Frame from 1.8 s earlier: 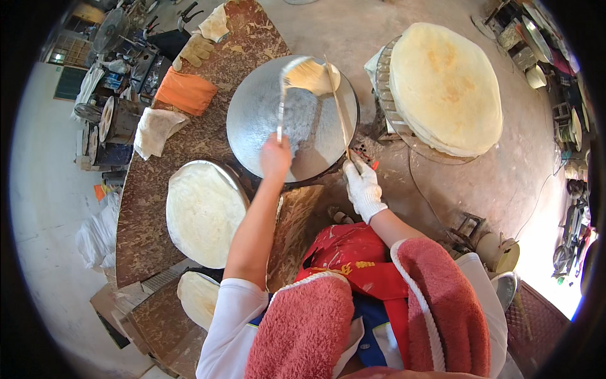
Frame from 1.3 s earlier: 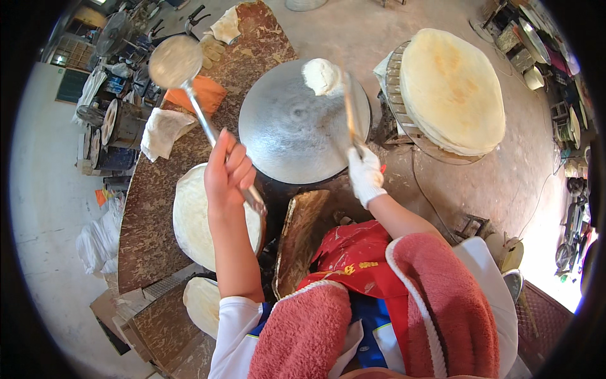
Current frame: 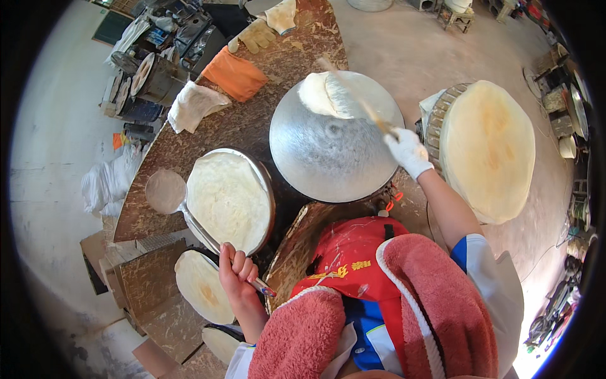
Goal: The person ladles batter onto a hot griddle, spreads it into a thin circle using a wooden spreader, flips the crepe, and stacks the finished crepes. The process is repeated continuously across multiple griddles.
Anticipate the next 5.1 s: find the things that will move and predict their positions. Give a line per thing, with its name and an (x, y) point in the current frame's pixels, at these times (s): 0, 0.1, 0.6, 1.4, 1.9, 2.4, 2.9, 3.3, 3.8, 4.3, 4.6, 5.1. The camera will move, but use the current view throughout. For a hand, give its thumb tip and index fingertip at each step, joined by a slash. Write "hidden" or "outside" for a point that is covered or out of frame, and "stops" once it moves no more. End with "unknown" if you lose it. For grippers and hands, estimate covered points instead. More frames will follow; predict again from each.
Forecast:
long-handled metal ladle: (188, 215) (193, 219) (203, 241) (221, 282) (206, 262) (183, 291) (178, 289) (177, 283) (180, 274) (199, 269) (211, 268) (234, 268)
long flat wooden spreader: (358, 98) (335, 115) (324, 127) (316, 110) (341, 206) (299, 178) (297, 175) (331, 186) (356, 191) (370, 181) (350, 217) (383, 200)
left hand: (219, 244)/(227, 258) (223, 246)/(231, 260) (234, 266)/(242, 278) (254, 302)/(266, 311) (233, 288)/(240, 299) (207, 309)/(213, 319) (200, 306)/(206, 314) (198, 300)/(203, 308) (201, 294)/(206, 304) (222, 295)/(228, 308) (234, 296)/(240, 309) (262, 297)/(267, 311)
right hand: (384, 137)/(385, 131) (373, 148)/(372, 138) (374, 150)/(370, 144) (362, 131)/(355, 120) (386, 243)/(385, 229) (301, 216)/(299, 221) (304, 213)/(298, 222) (325, 219)/(315, 223) (353, 224)/(342, 227) (381, 222)/(370, 229) (375, 253)/(367, 259) (412, 226)/(405, 237)

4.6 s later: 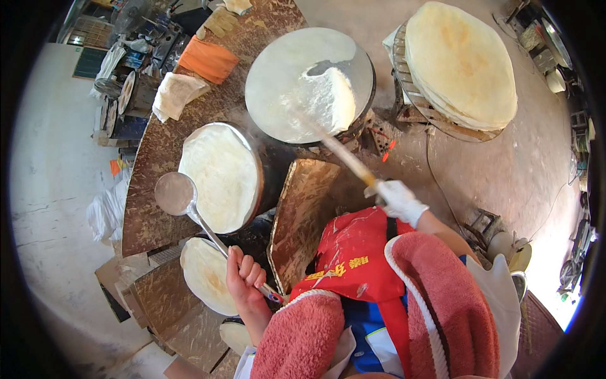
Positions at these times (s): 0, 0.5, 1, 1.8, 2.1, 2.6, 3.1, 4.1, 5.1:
long-handled metal ladle: (199, 218) (218, 203) (219, 188) (291, 122) (281, 106) (292, 112) (268, 124) (238, 308) (302, 194)
long flat wooden spreader: (339, 150) (368, 127) (346, 71) (333, 89) (332, 86) (321, 103) (352, 145) (207, 218) (538, 49)
large pale round crepe: (219, 176) (219, 176) (219, 176) (219, 176) (219, 176) (219, 176) (219, 176) (219, 176) (470, 55)
left hand: (227, 249)/(235, 262) (252, 237)/(260, 252) (252, 224)/(263, 239) (298, 149)/(299, 160) (295, 128)/(299, 135) (312, 127)/(315, 135) (283, 162)/(288, 174) (261, 325)/(265, 330) (311, 240)/(322, 249)
right hand: (374, 183)/(369, 193) (406, 146)/(404, 162) (383, 100)/(384, 109) (368, 126)/(372, 131) (366, 125)/(369, 130) (352, 144)/(355, 154) (366, 150)/(367, 145) (226, 191)/(224, 189) (527, 77)/(522, 78)

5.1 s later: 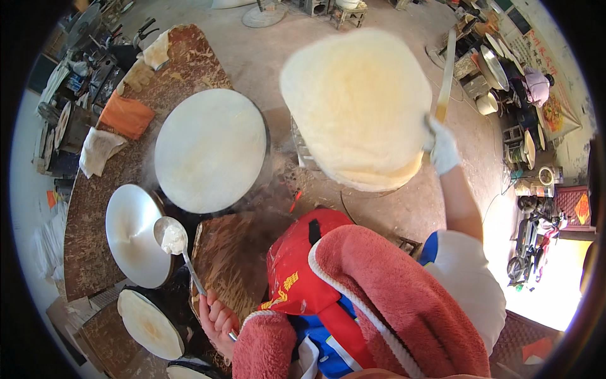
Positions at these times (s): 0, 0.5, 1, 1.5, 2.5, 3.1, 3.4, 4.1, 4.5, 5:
long-handled metal ladle: (187, 260) (198, 265) (267, 363) (379, 335) outside (390, 377) (294, 372) (152, 292) (110, 264) (119, 178)
long flat wooden spreader: (447, 81) (435, 125) (187, 192) (345, 359) outside outside (230, 358) (133, 129) (132, 126) (137, 154)
large pale round crepe: (357, 102) (357, 125) (367, 88) stops
left hand: (199, 296)/(207, 304) (215, 299)/(223, 306) (289, 361)/(301, 360) (379, 327)/(385, 323) outside (392, 359)/(396, 353) (314, 368)/(321, 368) (169, 311)/(171, 319) (125, 286)/(128, 295) (132, 183)/(132, 192)
right hand: (428, 114)/(422, 115) (419, 149)/(420, 156) (278, 198)/(277, 192) (330, 350)/(326, 348) outside (286, 358)/(287, 368) (251, 313)/(240, 316) (162, 155)/(167, 150) (157, 150)/(167, 144) (162, 203)/(163, 192)

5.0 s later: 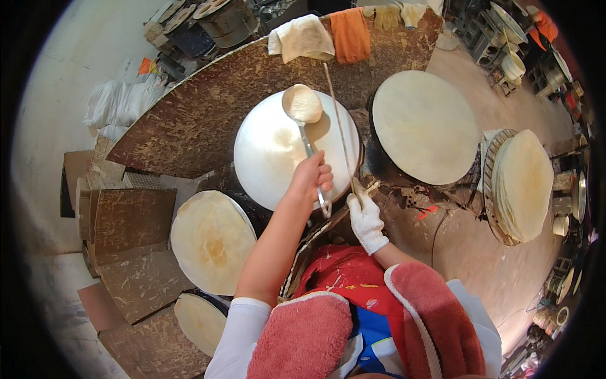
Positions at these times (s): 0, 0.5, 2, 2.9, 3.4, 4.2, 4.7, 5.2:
long-handled metal ladle: (304, 135) (208, 121) (171, 247) (199, 299) (205, 309) (183, 331) (180, 328) (177, 316)
long flat wooden spreader: (339, 123) (331, 136) (281, 142) (270, 156) (269, 170) (265, 187) (269, 185) (274, 198)
left hand: (321, 153)/(318, 164) (244, 158)/(246, 170) (202, 266)/(213, 278) (233, 308)/(248, 317) (242, 319)/(256, 327) (212, 343)/(222, 353) (205, 340)/(214, 350) (202, 331)/(210, 342)
right hand: (351, 197)/(352, 183) (336, 186)/(335, 178) (325, 167)/(322, 159) (321, 150)/(315, 148) (320, 161)/(312, 158) (282, 230)/(281, 233) (286, 227)/(285, 234) (299, 237)/(297, 244)

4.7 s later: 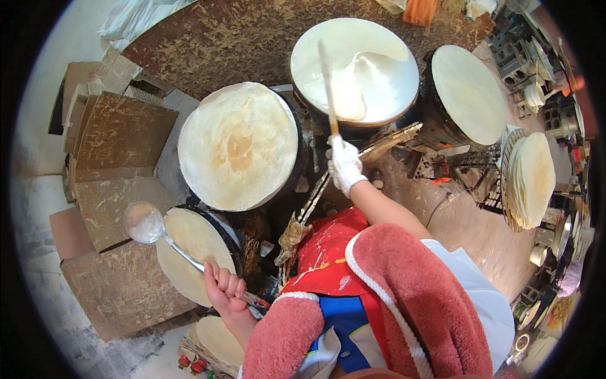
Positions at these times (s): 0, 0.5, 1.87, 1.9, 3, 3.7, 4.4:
long-handled metal ladle: (171, 243) (173, 222) (268, 154) (270, 153) (288, 102) (331, 83) (332, 82)
long flat wooden spreader: (328, 90) (330, 103) (395, 96) (395, 103) (413, 77) (376, 87) (362, 107)
left hand: (201, 263)/(212, 278) (202, 247)/(212, 264) (298, 199)/(313, 220) (301, 199)/(317, 220) (316, 147)/(318, 169) (343, 102)/(345, 110) (339, 126)/(348, 138)
right hand: (334, 137)/(328, 146) (346, 149)/(339, 159) (434, 135)/(427, 150) (434, 135)/(427, 150) (425, 121)/(421, 126) (410, 130)/(408, 137) (408, 130)/(405, 128)

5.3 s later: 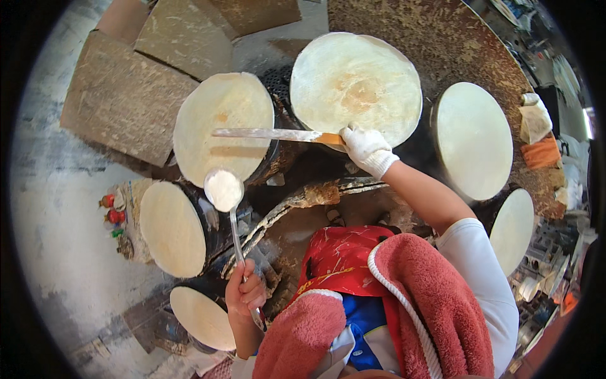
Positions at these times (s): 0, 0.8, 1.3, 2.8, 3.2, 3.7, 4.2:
long-handled metal ladle: (234, 223) (387, 208) (477, 239) (276, 348) (296, 331) outside outside
long flat wooden spreader: (279, 135) hidden outside (257, 331) (285, 334) (252, 374) (264, 375)
large round crepe with browned center: (356, 90) (533, 179) (510, 321) hidden hidden hidden hidden
left hand: (237, 260)/(241, 275) (356, 239)/(357, 256) (457, 250)/(456, 264) (289, 349)/(295, 354) (299, 329)/(304, 336) outside outside
right hand: (347, 139)/(349, 137) (587, 238)/(585, 224) (489, 366)/(490, 360) (283, 323)/(281, 316) (301, 329)/(301, 323) (272, 370)/(273, 363) (286, 353)/(271, 359)

